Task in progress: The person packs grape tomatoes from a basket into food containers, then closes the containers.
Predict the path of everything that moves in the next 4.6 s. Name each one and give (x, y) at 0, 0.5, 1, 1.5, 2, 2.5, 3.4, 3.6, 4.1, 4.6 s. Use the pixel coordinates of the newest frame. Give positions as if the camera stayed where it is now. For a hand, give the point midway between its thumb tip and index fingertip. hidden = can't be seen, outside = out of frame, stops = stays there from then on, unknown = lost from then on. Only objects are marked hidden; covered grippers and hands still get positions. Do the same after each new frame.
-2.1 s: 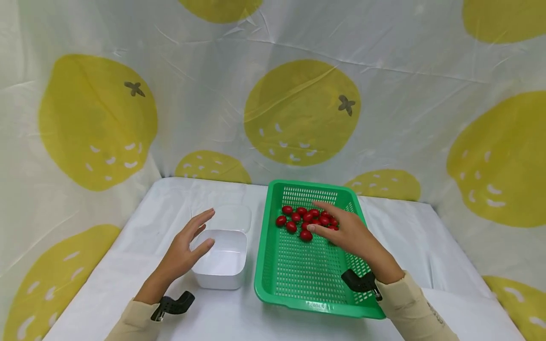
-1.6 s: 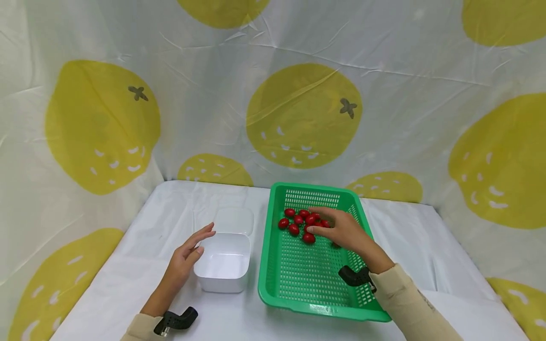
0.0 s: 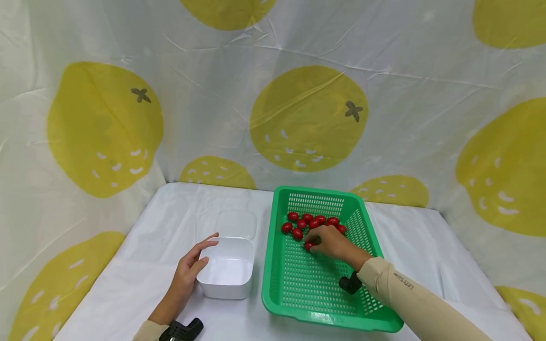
red grape tomato: (309, 246) (308, 245) (304, 243) (294, 234) (278, 237) (258, 242) (241, 254) (241, 254) (245, 269) (245, 269)
right hand: (313, 247) (312, 246) (307, 243) (298, 235) (282, 237) (262, 241) (244, 253) (244, 252) stops

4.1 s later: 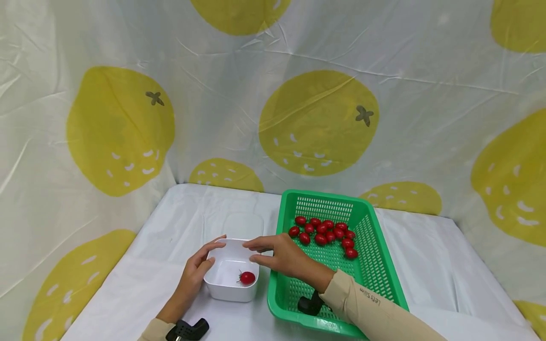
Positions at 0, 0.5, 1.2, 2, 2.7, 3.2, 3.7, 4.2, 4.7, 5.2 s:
right hand: (251, 254) (253, 252) (276, 239) (301, 226) (309, 231) (308, 237) stops

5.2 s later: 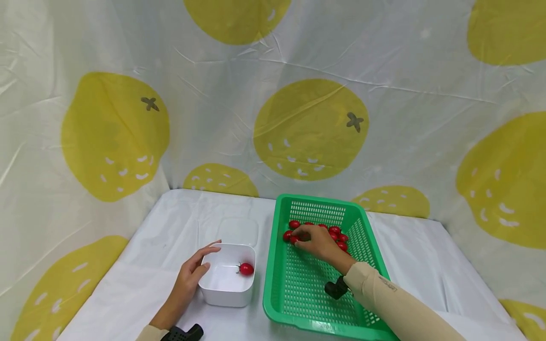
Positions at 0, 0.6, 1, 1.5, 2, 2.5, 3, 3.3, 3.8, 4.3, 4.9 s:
red grape tomato: (293, 239) (291, 231) (283, 228) (270, 233) (256, 238) (246, 244) (244, 250) (244, 253) (238, 284) stops
right hand: (299, 240) (296, 231) (289, 227) (274, 232) (262, 240) (249, 245) (248, 251) stops

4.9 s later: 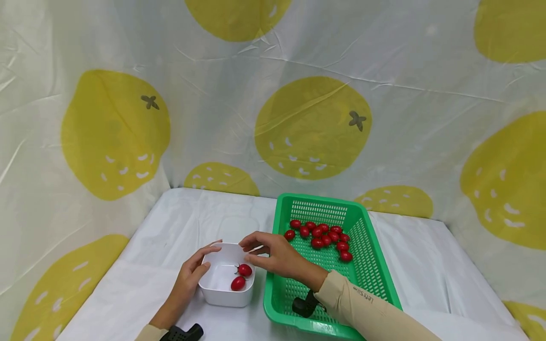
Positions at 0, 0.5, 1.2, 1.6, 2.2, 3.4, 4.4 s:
right hand: (249, 253) (260, 246) (284, 225) (291, 221) (295, 224) (293, 239) (293, 237)

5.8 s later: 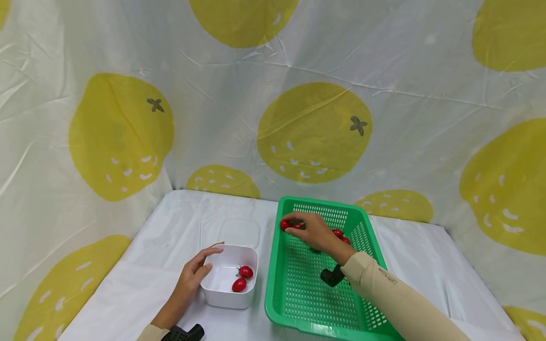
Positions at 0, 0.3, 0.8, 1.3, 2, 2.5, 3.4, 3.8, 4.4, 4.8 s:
red grape tomato: (285, 224) (278, 226) (260, 234) (247, 244) (243, 249) (231, 274) stops
right hand: (289, 227) (282, 227) (265, 236) (251, 244) (246, 253) (245, 254) (247, 250) (259, 246) (294, 235) (308, 235)

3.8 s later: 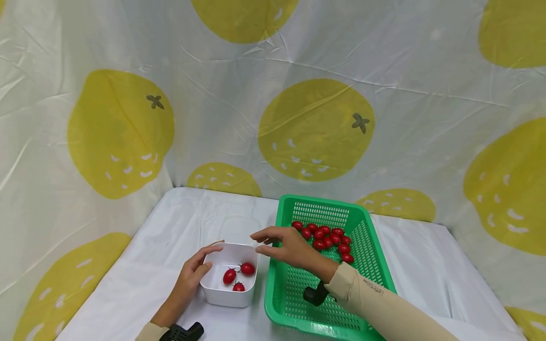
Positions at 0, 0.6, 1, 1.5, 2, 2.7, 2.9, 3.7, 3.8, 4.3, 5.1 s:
red grape tomato: (318, 244) (318, 244) (318, 244) (318, 244) (318, 244) (310, 249) (310, 249) (304, 237) (304, 235) (296, 229) (263, 239)
right hand: (259, 245) (294, 234) (309, 233) (315, 236) (316, 240) (314, 250) (314, 248) (310, 237) (309, 235) (302, 229) (270, 239)

